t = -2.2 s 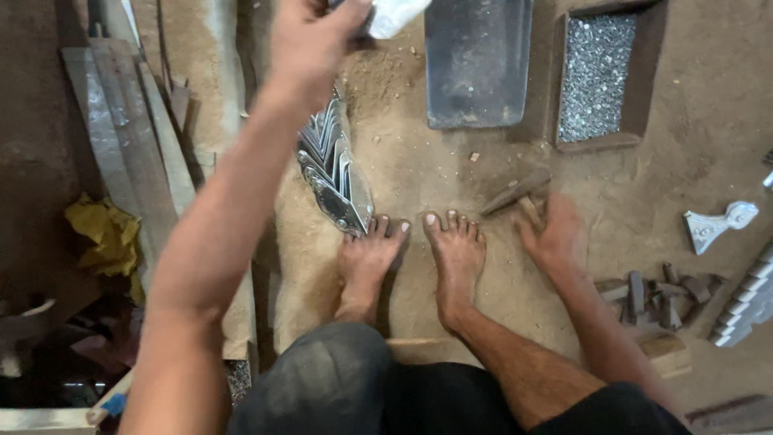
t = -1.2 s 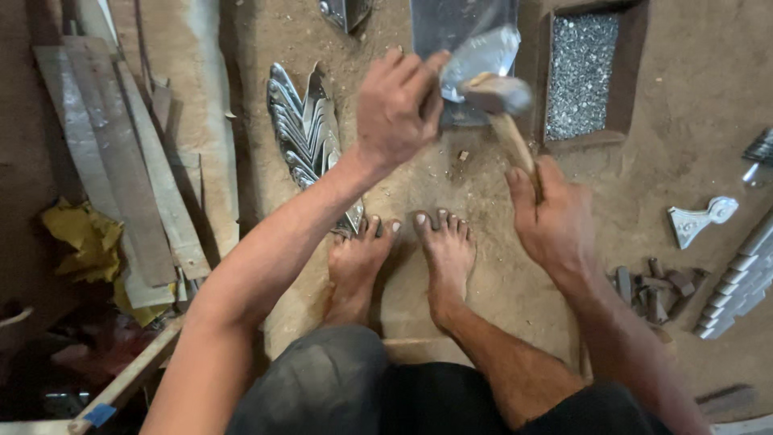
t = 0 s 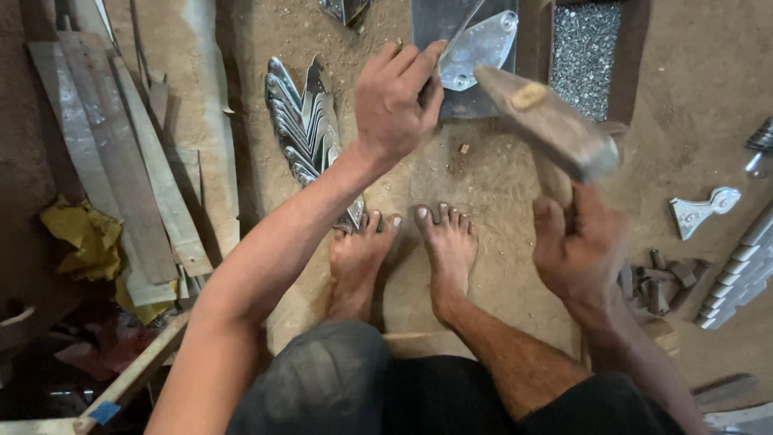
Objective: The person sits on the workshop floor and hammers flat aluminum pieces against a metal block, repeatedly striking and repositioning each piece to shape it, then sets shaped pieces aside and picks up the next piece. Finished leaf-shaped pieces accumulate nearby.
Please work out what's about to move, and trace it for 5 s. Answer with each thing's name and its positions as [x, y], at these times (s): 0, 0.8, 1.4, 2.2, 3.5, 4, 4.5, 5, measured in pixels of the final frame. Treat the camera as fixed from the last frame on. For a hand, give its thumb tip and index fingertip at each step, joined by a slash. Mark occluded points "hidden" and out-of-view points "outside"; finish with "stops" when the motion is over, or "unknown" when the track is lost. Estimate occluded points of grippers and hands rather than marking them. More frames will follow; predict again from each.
wooden-handled hammer: [550, 151] [547, 167] [515, 176] hidden [528, 153] [697, 247] [512, 194] [521, 173]
folded leaf-shaped aluminum piece: [473, 48] [473, 43] [455, 55] [403, 37] [432, 55] [432, 53] [454, 47] [445, 52]
left hand: [434, 75]/[439, 45] [432, 64]/[440, 37] [431, 57]/[408, 15] [396, 43]/[398, 49] [417, 64]/[414, 67] [417, 63]/[415, 62] [414, 52]/[389, 3] [413, 66]/[410, 77]
right hand: [532, 187]/[546, 187] [513, 189]/[528, 183] [551, 204]/[557, 203] [435, 103]/[459, 83] [530, 195]/[538, 196] [521, 208]/[541, 204] [508, 204]/[520, 191] [457, 167]/[456, 157]

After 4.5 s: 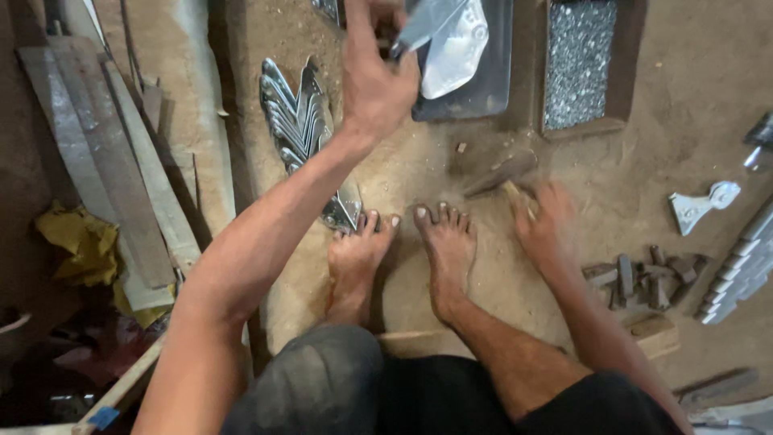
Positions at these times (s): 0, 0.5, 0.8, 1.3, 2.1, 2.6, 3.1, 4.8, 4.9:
wooden-handled hammer: [512, 190] [520, 168] [520, 168] [504, 195] [531, 142] [530, 141] [702, 210] [522, 185] [522, 185]
folded leaf-shaped aluminum piece: [449, 42] [441, 48] [428, 45] [440, 70] [437, 66] [437, 66] [433, 59] hidden hidden
left hand: [410, 48]/outside [409, 63]/[406, 74] [407, 50]/[400, 67] [419, 75]/[411, 80] [416, 76]/[404, 85] [418, 73]/[403, 86] [410, 67]/[397, 78] unknown
right hand: [508, 200]/[520, 186] [456, 164]/[455, 154] [455, 100]/[463, 94] [507, 206]/[523, 196] [536, 209]/[540, 200] [525, 183]/[534, 166] [533, 192]/[550, 181] [430, 209]/[422, 190] [427, 212]/[418, 201]

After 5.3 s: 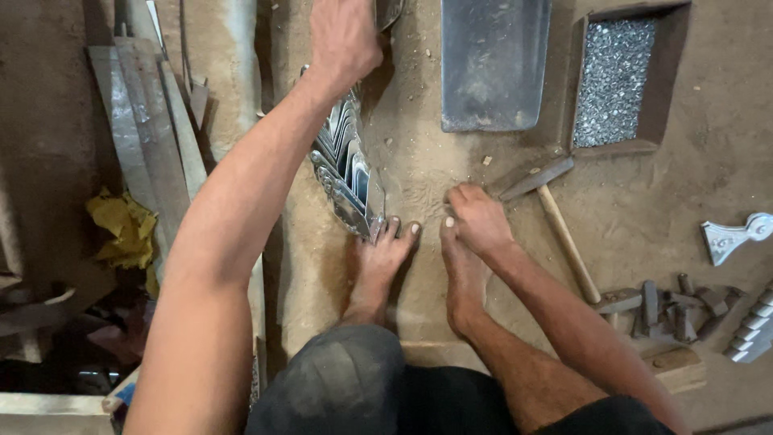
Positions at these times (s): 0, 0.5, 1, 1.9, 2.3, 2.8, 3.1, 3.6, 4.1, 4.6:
wooden-handled hammer: [547, 201] [547, 201] [547, 201] [547, 201] [547, 201] [547, 201] [547, 201] [545, 202] [566, 204] [548, 187]
folded leaf-shaped aluminum piece: hidden [381, 11] [370, 32] [392, 38] [396, 29] [376, 6] [382, 1] [385, 4] [499, 37] [501, 78]
folded leaf-shaped aluminum piece: hidden hidden [383, 47] [408, 57] [407, 45] [384, 20] [396, 10] [383, 37] stops
left hand: [375, 37]/[371, 6] [381, 50]/outside [380, 61]/outside [378, 87]/[397, 30] [397, 89]/[387, 10] [370, 9]/outside [378, 28]/outside [379, 35]/outside [458, 48]/[460, 24] [461, 95]/[470, 69]
right hand: [456, 214]/[452, 202] [486, 109]/[490, 103] [548, 140]/[546, 129] [574, 198]/[577, 192] [566, 215]/[572, 210] [568, 212]/[572, 211] [569, 211]/[573, 210] [561, 217]/[569, 214] [559, 257]/[580, 237] [550, 220]/[559, 212]

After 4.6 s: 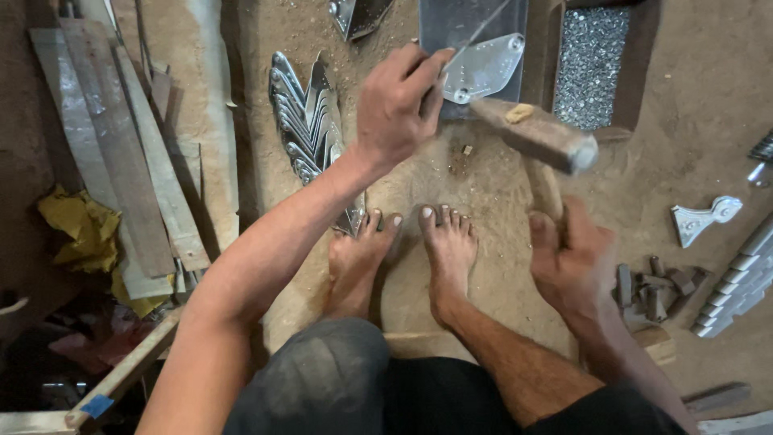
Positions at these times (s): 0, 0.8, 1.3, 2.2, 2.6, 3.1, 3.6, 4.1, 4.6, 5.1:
wooden-handled hammer: [541, 163] [512, 131] [702, 303] [498, 209] [498, 209] [498, 206] [526, 126] [550, 156] [528, 131] [696, 239]
folded leaf-shaped aluminum piece: [481, 63] [484, 61] [481, 53] [418, 40] [412, 35] [438, 53] stops
left hand: [440, 81]/[449, 54] [443, 80]/[452, 55] [442, 60]/[449, 39] [404, 51]/[400, 59] [399, 41]/[399, 50] [424, 61]/[418, 65] [424, 57]/[406, 78] [426, 62]/[416, 73] stops
right hand: [531, 207]/[540, 198] [520, 194]/[535, 198] [533, 197]/[545, 194] [486, 99]/[485, 89] [463, 98]/[478, 73] [502, 238]/[516, 228] [530, 181]/[537, 171] [541, 194]/[557, 189] [525, 192]/[529, 181] [571, 219]/[586, 206]

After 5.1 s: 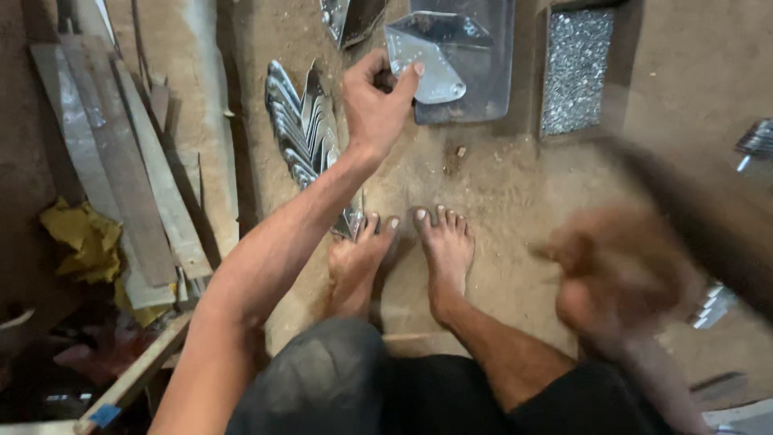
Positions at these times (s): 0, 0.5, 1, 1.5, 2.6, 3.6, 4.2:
wooden-handled hammer: [682, 230] [511, 165] [507, 172] [507, 172] [523, 174] [546, 168] [507, 185]
folded leaf-shaped aluminum piece: [432, 56] [431, 36] [434, 69] [430, 61] [432, 63] [434, 65] [429, 60]
left hand: [416, 66]/[405, 79] [416, 65]/[377, 5] [420, 83]/[410, 88] [410, 71]/[407, 77] [412, 74]/[404, 77] [414, 71]/[405, 77] [414, 75]/[397, 50]
right hand: [562, 215]/[577, 201] [530, 187]/[540, 172] [572, 111]/[576, 103] [538, 116]/[531, 101] [539, 233]/[553, 226] [537, 213]/[550, 206] [519, 218]/[531, 221]

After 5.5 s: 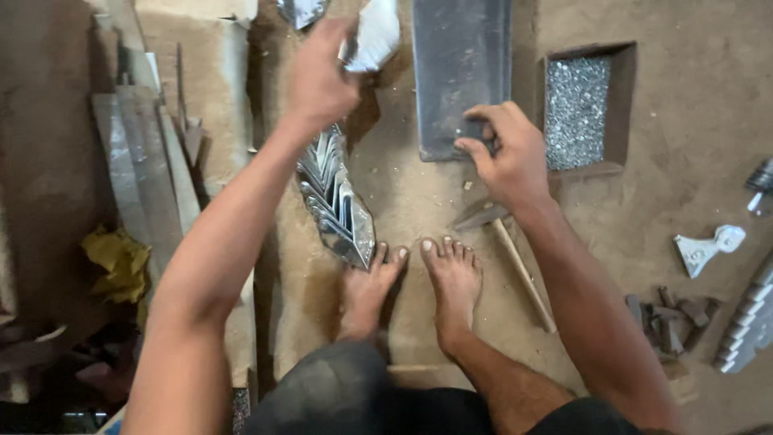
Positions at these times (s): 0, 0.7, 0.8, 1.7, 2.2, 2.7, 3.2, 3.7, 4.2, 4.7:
wooden-handled hammer: [505, 239] [529, 228] [539, 209] [522, 169] [575, 186] [497, 242] [497, 242] [497, 240] [544, 185] [512, 153]
folded leaf-shaped aluminum piece: [373, 34] [469, 96] [470, 97] [479, 96] [479, 95] [451, 106] [420, 88] [433, 106] stops
left hand: [348, 73]/[357, 9] [450, 105]/[448, 82] [451, 106]/[449, 78] [461, 100]/[461, 63] [463, 92]/[472, 53] [445, 113]/[436, 103] [405, 91]/[406, 90] [418, 110]/[420, 107] stops
right hand: [463, 146]/[473, 120] [537, 272]/[558, 253] [531, 263]/[544, 248] [522, 229]/[533, 231] [495, 194]/[517, 199] [564, 222]/[565, 214] [443, 134]/[458, 124] [500, 273]/[519, 260] [530, 230]/[542, 224] [527, 218]/[536, 230]

